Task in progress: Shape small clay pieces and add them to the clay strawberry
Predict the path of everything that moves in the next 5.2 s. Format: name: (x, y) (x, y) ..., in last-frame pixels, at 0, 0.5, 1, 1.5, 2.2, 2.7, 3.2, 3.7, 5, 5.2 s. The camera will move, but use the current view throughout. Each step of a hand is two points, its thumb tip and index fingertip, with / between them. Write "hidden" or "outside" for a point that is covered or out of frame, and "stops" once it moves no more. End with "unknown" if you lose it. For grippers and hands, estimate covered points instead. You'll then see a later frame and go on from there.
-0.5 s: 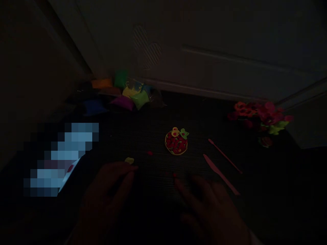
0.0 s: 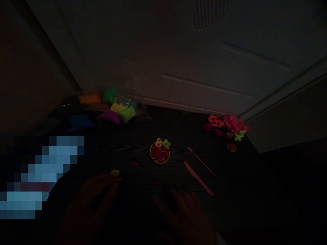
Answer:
right hand: (154, 235)/(154, 195) (149, 243)/(153, 198) (153, 235)/(154, 197) (165, 226)/(158, 198) (157, 228)/(152, 198) (163, 233)/(154, 199) (157, 212)/(154, 203) (157, 221)/(154, 201) (166, 230)/(152, 201) (166, 230)/(150, 203)

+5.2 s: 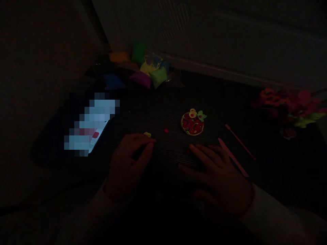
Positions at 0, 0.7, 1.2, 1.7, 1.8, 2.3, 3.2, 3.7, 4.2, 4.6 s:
pink plastic clay knife: (233, 157) (233, 157) (233, 157) (233, 157) (233, 157) (224, 155) (200, 173) (190, 173) (189, 171) (203, 166)
left hand: (151, 145)/(154, 142) (151, 145)/(154, 142) (152, 145)/(155, 141) (151, 146)/(154, 143) (151, 145)/(154, 142) (182, 174)/(180, 166) (176, 173)/(181, 166) (175, 178)/(189, 172) (180, 181)/(186, 173) (167, 168)/(176, 157)
right hand: (191, 190)/(179, 166) (194, 196)/(181, 171) (198, 196)/(184, 173) (200, 173)/(193, 168) (198, 171)/(194, 167) (231, 162)/(231, 164) (203, 170)/(202, 171) (193, 169)/(197, 171) (192, 167)/(197, 169) (206, 167)/(206, 167)

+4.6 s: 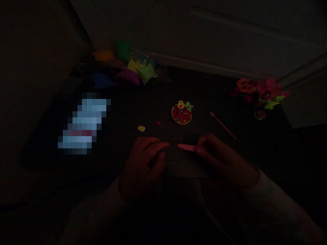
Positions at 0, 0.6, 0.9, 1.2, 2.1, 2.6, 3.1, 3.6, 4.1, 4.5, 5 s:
pink plastic clay knife: (192, 148) (203, 152) (205, 153) (197, 151) (182, 151) (194, 152) (199, 157) (198, 161) (196, 160) (194, 158) (206, 146)
left hand: (162, 155)/(169, 145) (177, 153)/(181, 148) (179, 152)/(180, 150) (174, 151)/(178, 145) (175, 161)/(181, 154) (165, 149)/(169, 138) (186, 153)/(186, 150) (189, 159)/(189, 157) (189, 161)/(190, 156) (189, 157)/(188, 154) (185, 158)/(185, 156)
right hand: (195, 150)/(195, 150) (210, 160)/(204, 155) (211, 162)/(206, 156) (202, 159)/(196, 153) (192, 167)/(183, 155) (201, 161)/(189, 152) (204, 161)/(191, 160) (203, 165)/(189, 165) (201, 164)/(188, 166) (199, 161)/(186, 161) (211, 154)/(201, 149)

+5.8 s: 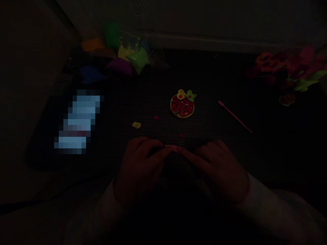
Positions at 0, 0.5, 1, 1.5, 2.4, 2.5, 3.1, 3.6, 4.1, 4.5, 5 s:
pink plastic clay knife: (176, 148) (174, 149) (173, 149) (176, 148) (188, 161) (190, 164) (191, 167) (184, 167) (185, 167) (183, 167) (183, 171)
left hand: (160, 155)/(171, 147) (169, 161)/(174, 149) (168, 167)/(174, 157) (170, 172)/(175, 153) (183, 169)/(175, 155) (175, 166)/(177, 156) (177, 170)/(181, 164) (180, 175)/(185, 170) (180, 173)/(183, 162) (182, 177)/(181, 164) (180, 184)/(186, 179)
right hand: (192, 162)/(176, 147) (190, 164)/(176, 151) (191, 162)/(178, 152) (190, 166)/(176, 151) (205, 183)/(187, 163) (205, 183)/(187, 165) (191, 183)/(182, 175) (187, 183)/(179, 188) (185, 179)/(173, 176) (186, 181)/(174, 182) (186, 184)/(178, 189)

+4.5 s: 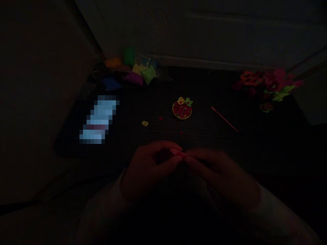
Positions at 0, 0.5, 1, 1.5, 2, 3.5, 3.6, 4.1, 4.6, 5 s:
pink plastic clay knife: (182, 154) (183, 157) (182, 157) (180, 154) (181, 154) (215, 140) stops
small red clay piece: (179, 153) (179, 156) (180, 156) (180, 155) (179, 154) (200, 188) (204, 202) outside outside outside
left hand: (182, 157)/(181, 149) (179, 161)/(184, 158) (177, 160)/(184, 157) (179, 155)/(182, 155) (181, 160)/(182, 152) (189, 191)/(199, 183) (192, 205)/(202, 198) outside outside outside
right hand: (184, 160)/(175, 164) (184, 162)/(179, 169) (183, 160)/(180, 170) (181, 159)/(178, 167) (181, 157)/(177, 165) (210, 202)/(199, 190) (211, 215)/(202, 206) outside unknown

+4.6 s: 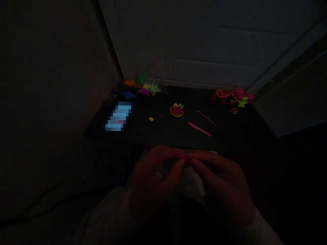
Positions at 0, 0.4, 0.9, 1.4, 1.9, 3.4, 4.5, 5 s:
small red clay piece: (186, 157) (187, 158) (185, 159) (185, 155) (184, 154) (181, 143) stops
left hand: (178, 162)/(181, 155) (177, 162)/(181, 156) (178, 165)/(181, 157) (180, 159)/(180, 150) (178, 159)/(180, 151) (177, 147)/(177, 142) (176, 151)/(177, 145) (177, 153)/(181, 143)
right hand: (191, 162)/(185, 157) (189, 162)/(186, 159) (188, 163)/(185, 161) (186, 159)/(185, 156) (184, 161)/(182, 153) (183, 150)/(179, 144) (183, 150)/(178, 143) (186, 151)/(181, 141)

